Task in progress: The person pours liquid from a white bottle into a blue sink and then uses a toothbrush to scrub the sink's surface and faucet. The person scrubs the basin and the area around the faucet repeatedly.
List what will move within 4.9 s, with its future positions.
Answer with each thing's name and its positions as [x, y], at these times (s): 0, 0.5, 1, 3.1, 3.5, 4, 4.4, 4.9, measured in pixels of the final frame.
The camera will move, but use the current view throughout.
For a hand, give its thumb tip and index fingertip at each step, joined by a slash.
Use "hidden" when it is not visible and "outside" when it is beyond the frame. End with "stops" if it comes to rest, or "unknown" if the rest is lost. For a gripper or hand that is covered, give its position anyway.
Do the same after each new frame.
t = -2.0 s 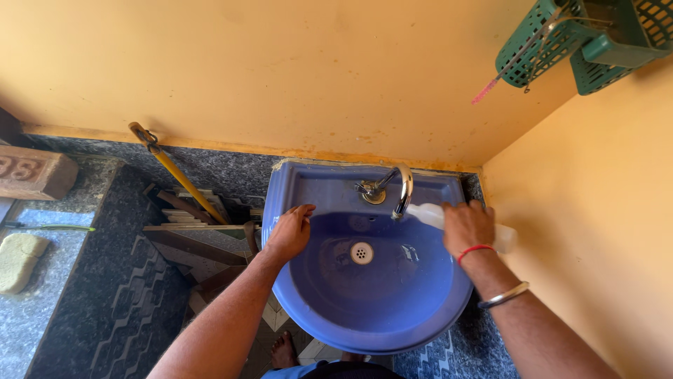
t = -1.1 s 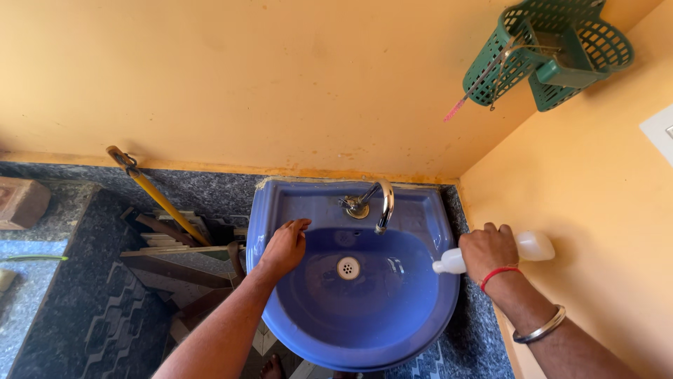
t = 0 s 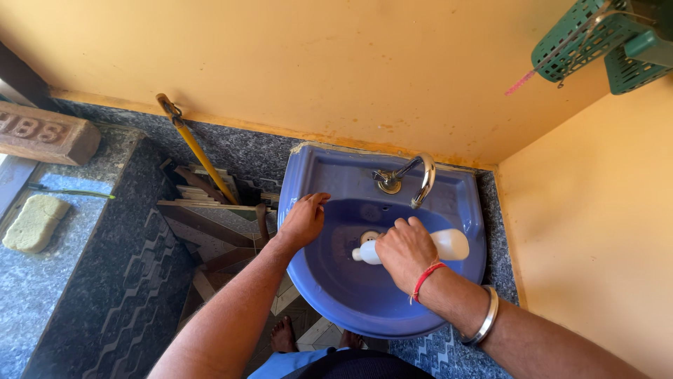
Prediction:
white plastic cleaner bottle: [413, 248] [387, 222] [318, 188] [154, 171] stops
green and black toothbrush: [74, 192] [74, 192] [74, 192] [74, 192] [65, 207] [146, 188] [297, 187] [368, 214]
left hand: [317, 206]/[327, 195] [296, 201]/[305, 191] [295, 184]/[301, 179] [106, 206]/[124, 210] [103, 211]/[120, 212] [172, 205]/[183, 205] [301, 226]/[311, 229] [327, 222]/[327, 217]
right hand: [397, 255]/[394, 253] [363, 228]/[366, 221] [307, 191]/[320, 173] unknown

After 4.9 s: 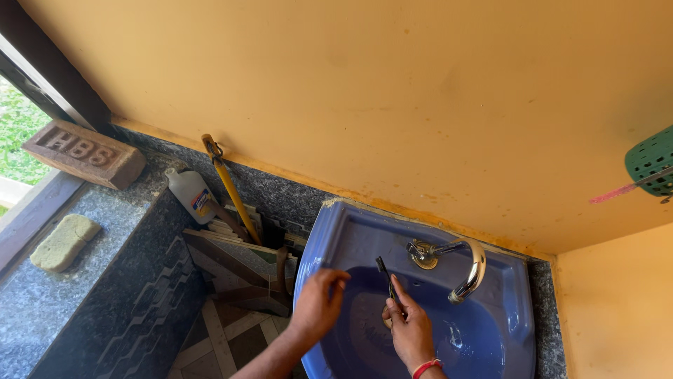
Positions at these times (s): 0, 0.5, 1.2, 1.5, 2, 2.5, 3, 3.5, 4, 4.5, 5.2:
green and black toothbrush: [391, 287] [381, 275] [364, 278] [386, 266] [392, 270] [390, 272] [393, 263] [403, 260] [396, 255] [393, 267] [400, 258]
left hand: [344, 287]/[346, 280] [331, 266]/[315, 244] [329, 241]/[321, 229] stops
right hand: [387, 300]/[391, 277] [380, 289]/[381, 267] [370, 296]/[367, 271] [383, 280]/[384, 258] [392, 290]/[390, 267] [388, 290]/[387, 266] [394, 284]/[391, 260] [401, 279]/[400, 260] [393, 273]/[392, 250] [393, 286]/[388, 266] [396, 276]/[398, 252]

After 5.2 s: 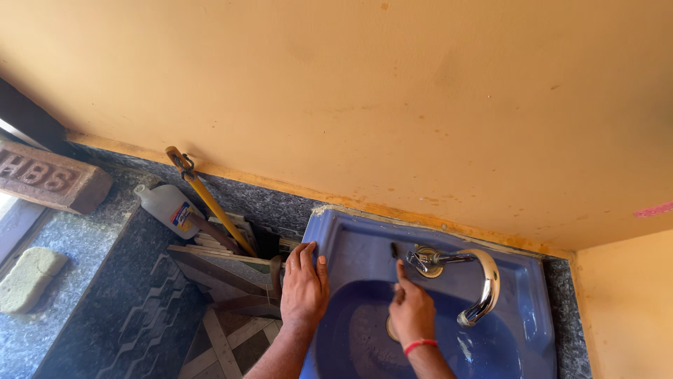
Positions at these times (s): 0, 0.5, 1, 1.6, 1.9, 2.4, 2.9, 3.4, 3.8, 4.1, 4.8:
green and black toothbrush: [401, 271] [412, 272] [400, 268] [389, 272] [365, 286] [374, 292] [393, 293] [423, 298] [389, 288] [419, 292] [396, 299]
right hand: [397, 288]/[398, 261] [404, 287]/[408, 262] [398, 285]/[399, 258] [387, 290]/[387, 264] [373, 308]/[367, 279] [379, 316]/[372, 295] [392, 314]/[390, 286] [420, 306]/[430, 298] [392, 294]/[390, 304] [418, 297]/[412, 314] [396, 306]/[389, 323]

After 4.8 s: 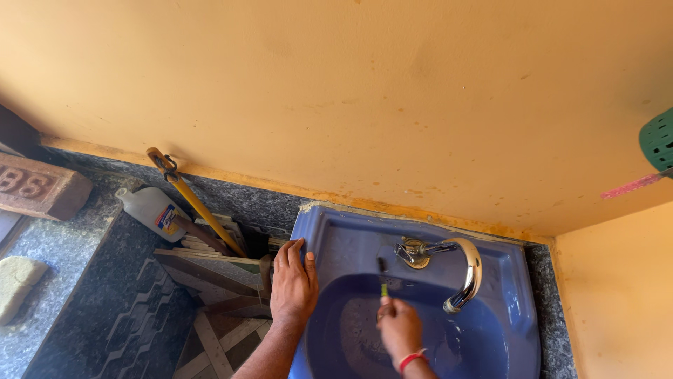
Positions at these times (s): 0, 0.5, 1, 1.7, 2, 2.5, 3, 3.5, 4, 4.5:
green and black toothbrush: [384, 288] [393, 285] [410, 293] [404, 294] [380, 286] [371, 286] [362, 283] [373, 264] [387, 262] [389, 261]
right hand: [383, 295]/[378, 312] [389, 292]/[384, 311] [408, 300]/[404, 316] [402, 300]/[399, 318] [385, 293]/[383, 308] [376, 294]/[374, 310] [368, 290]/[367, 308] [375, 269]/[371, 287] [384, 269]/[378, 283] [387, 266]/[382, 288]

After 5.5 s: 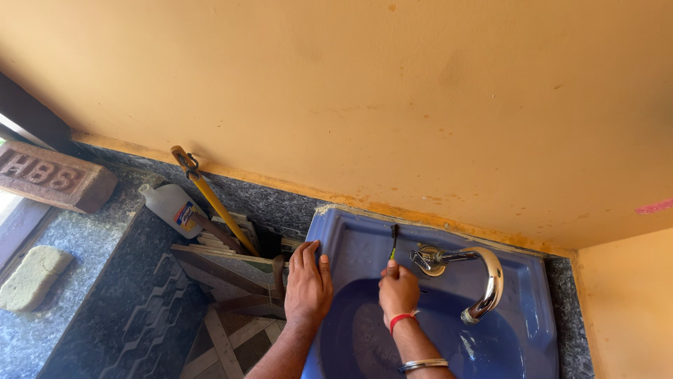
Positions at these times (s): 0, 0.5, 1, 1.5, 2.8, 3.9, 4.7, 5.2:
green and black toothbrush: [392, 255] [379, 249] [357, 261] [351, 281] [349, 270] [335, 250] [335, 225] [327, 224]
left hand: [323, 256]/[314, 244] [320, 255]/[316, 243] [314, 259]/[318, 242] [309, 258]/[311, 245] [314, 258]/[305, 247] [307, 260]/[294, 244] [300, 257]/[289, 245] [299, 257]/[289, 245]
right hand: [390, 259]/[379, 276] [378, 254]/[371, 274] [363, 263]/[361, 284] [354, 278]/[369, 303] [353, 269]/[367, 291] [338, 246]/[360, 254] [332, 227]/[354, 224] [321, 228]/[338, 220]

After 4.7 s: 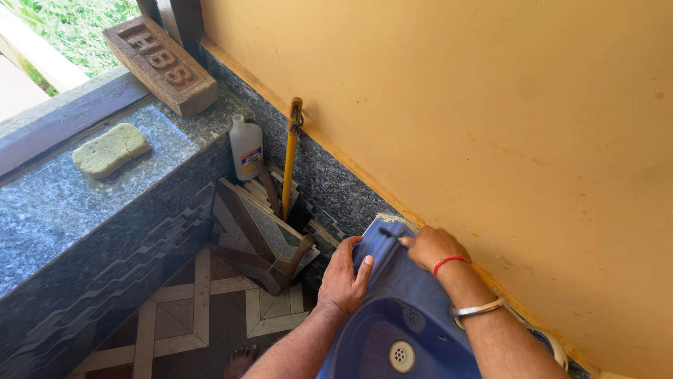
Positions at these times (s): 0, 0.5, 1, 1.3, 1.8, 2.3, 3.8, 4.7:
green and black toothbrush: [403, 240] [398, 236] [401, 227] [385, 244] [381, 286] [404, 257] [406, 253] [409, 281]
left hand: [371, 256]/[358, 238] [369, 255]/[357, 237] [367, 253]/[356, 238] [368, 253]/[357, 238] [368, 256]/[360, 242] [366, 254]/[364, 242] [358, 265]/[366, 243] [362, 264]/[371, 242]
right hand: [401, 242]/[419, 249] [392, 237]/[408, 238] [398, 229]/[412, 230] [387, 241]/[403, 241] [388, 283]/[397, 301] [407, 261]/[413, 279] [408, 257]/[407, 275] [415, 285]/[412, 303]

